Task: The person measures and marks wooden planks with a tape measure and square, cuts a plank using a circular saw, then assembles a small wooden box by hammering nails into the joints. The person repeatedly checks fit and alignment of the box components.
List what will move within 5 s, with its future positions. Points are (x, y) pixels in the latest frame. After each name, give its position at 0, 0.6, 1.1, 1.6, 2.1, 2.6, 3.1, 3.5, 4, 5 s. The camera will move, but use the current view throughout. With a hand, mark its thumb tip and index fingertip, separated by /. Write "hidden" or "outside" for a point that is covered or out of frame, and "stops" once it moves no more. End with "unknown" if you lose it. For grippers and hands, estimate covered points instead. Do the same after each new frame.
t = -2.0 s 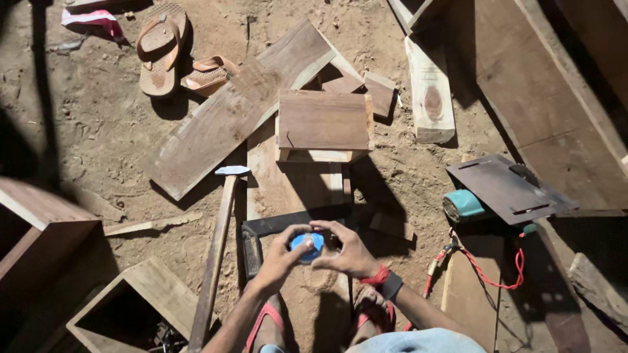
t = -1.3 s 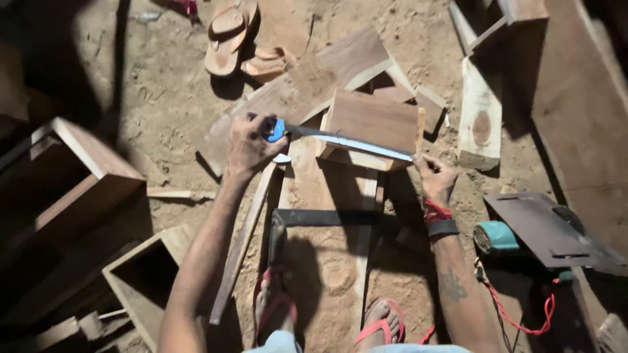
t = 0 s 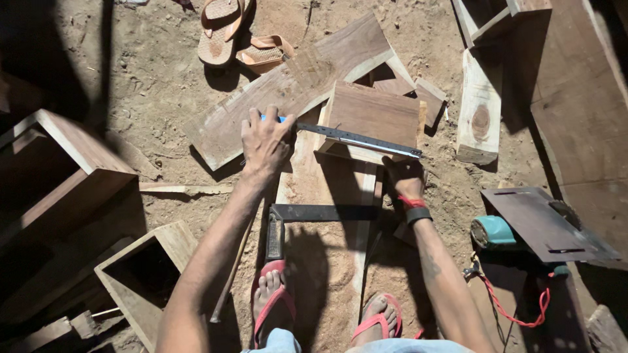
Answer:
blue tape measure: (281, 123) (296, 127) (292, 125) (291, 123) (296, 123) stops
small wooden box: (373, 122) (369, 161) (366, 170) stops
ballpoint pen with blue cap: hidden hidden hidden hidden (454, 217) (383, 142) (374, 137) (366, 141) stops
left hand: (279, 133)/(287, 120) (297, 148)/(300, 125) (284, 125)/(295, 118) (290, 122)/(296, 118) (298, 122)/(296, 119) (291, 127)/(295, 124) stops
right hand: (383, 156)/(390, 166) (406, 161)/(413, 173) (415, 177)/(414, 193) (382, 254)/(387, 256) (457, 215)/(460, 218) (389, 141)/(388, 136) (361, 131)/(361, 131) (349, 140)/(347, 134) stops

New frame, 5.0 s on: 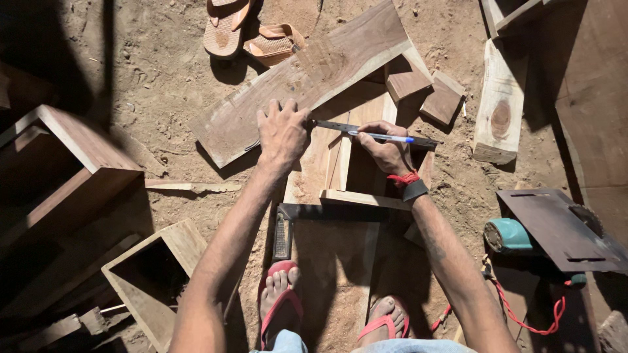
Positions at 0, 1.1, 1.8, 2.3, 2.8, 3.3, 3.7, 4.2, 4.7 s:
blue tape measure: (308, 123) (308, 123) (307, 181) (294, 186) stops
ballpoint pen with blue cap: (382, 136) (382, 136) (507, 234) (460, 228) (382, 207) (376, 206) stops
left hand: (301, 121)/(307, 118) (301, 121)/(307, 118) (306, 184)/(307, 178) (289, 186)/(293, 179) (291, 182)/(297, 179) (294, 182)/(296, 177) (297, 184)/(297, 179) stops
right hand: (360, 135)/(360, 130) (361, 133)/(361, 129) (496, 214)/(487, 205) (444, 212)/(443, 206) (357, 200)/(357, 191) (350, 199)/(351, 191) stops

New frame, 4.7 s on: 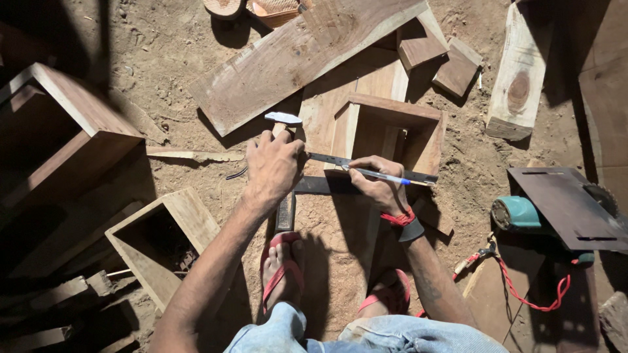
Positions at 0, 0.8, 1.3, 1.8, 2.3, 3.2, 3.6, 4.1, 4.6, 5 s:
blue tape measure: (302, 156) (302, 156) (295, 128) (289, 147) (303, 150) (303, 152) (303, 152) (303, 153) (303, 149) (264, 152)
ballpoint pen with blue cap: (378, 175) (377, 174) (384, 178) (379, 186) (385, 185) (375, 173) (374, 174) (374, 173) (395, 188) (336, 233)
left hand: (304, 154)/(299, 150) (304, 155)/(301, 150) (306, 132)/(298, 132) (294, 152)/(290, 145) (302, 152)/(305, 144) (305, 152)/(301, 148) (306, 152)/(301, 149) (304, 153)/(301, 147) (312, 154)/(305, 146) (272, 135)/(248, 100)
right hand: (354, 171)/(352, 164) (353, 172)/(352, 166) (360, 169)/(360, 162) (351, 181)/(353, 174) (357, 178)/(357, 172) (352, 168)/(352, 161) (352, 168)/(353, 160) (353, 167)/(354, 161) (368, 185)/(367, 180) (328, 255)/(338, 255)

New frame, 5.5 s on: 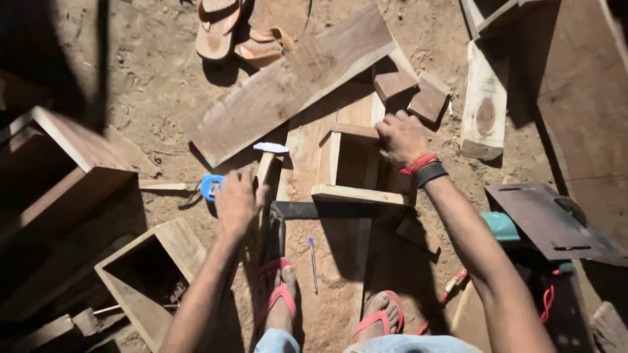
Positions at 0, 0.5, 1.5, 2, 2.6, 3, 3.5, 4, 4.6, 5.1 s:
small wooden box: (365, 164) (384, 120) stops
hammer with long wooden handle: (257, 211) (256, 200) (247, 67) (272, 50) (276, 67) (264, 49) (284, 93) (293, 196) (287, 213) (292, 218)
left hand: (264, 188)/(249, 168) (267, 193)/(253, 175) (296, 61)/(310, 31) (333, 58)/(337, 63) (336, 63)/(336, 70) (335, 68)/(325, 75) (305, 89)/(309, 73) (300, 171)/(295, 149) (301, 184)/(295, 161) (303, 189)/(294, 169)
right hand: (376, 147)/(381, 128) (398, 130)/(397, 127) (344, 149)/(350, 115) (346, 148)/(350, 112) (350, 149)/(349, 113) (348, 155)/(350, 115) (358, 158)/(351, 114) stops

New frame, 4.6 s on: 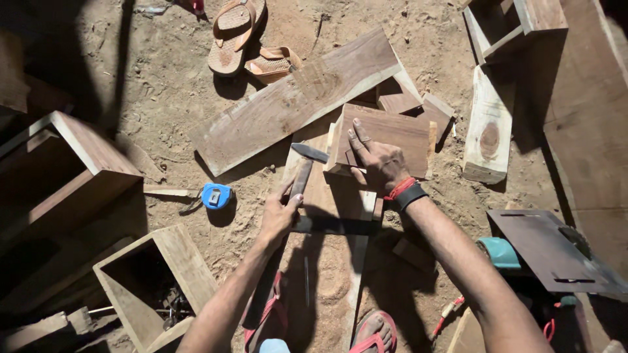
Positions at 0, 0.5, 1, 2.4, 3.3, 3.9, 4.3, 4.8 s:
hammer with long wooden handle: (282, 227) (287, 234) (281, 224) (276, 216) (284, 221) (293, 213) (295, 228) (301, 239)
left hand: (301, 198)/(296, 175) (302, 203)/(295, 183) (299, 193)/(291, 171) (293, 180)/(290, 163) (300, 188)/(294, 171) (310, 176)/(303, 156) (308, 190)/(302, 172) (313, 206)/(304, 186)

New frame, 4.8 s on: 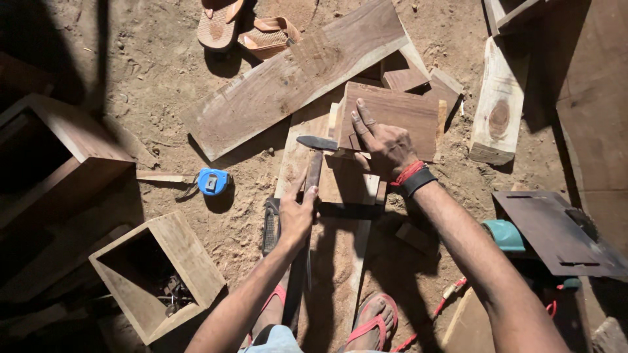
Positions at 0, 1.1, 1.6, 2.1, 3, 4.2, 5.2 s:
hammer with long wooden handle: (302, 224) (306, 229) (306, 227) (290, 227) (288, 199) (252, 151) (287, 202)
left hand: (314, 189)/(305, 168) (314, 195)/(305, 176) (315, 194)/(304, 173) (299, 186)/(288, 164) (289, 214)/(288, 191) (265, 191)/(265, 160) (285, 219)/(279, 204)
right hand: (359, 154)/(353, 112) (357, 153)/(354, 112) (359, 155)/(354, 111) (357, 154)/(353, 109) (375, 135)/(369, 107) (382, 135)/(372, 101) (371, 134)/(365, 109)

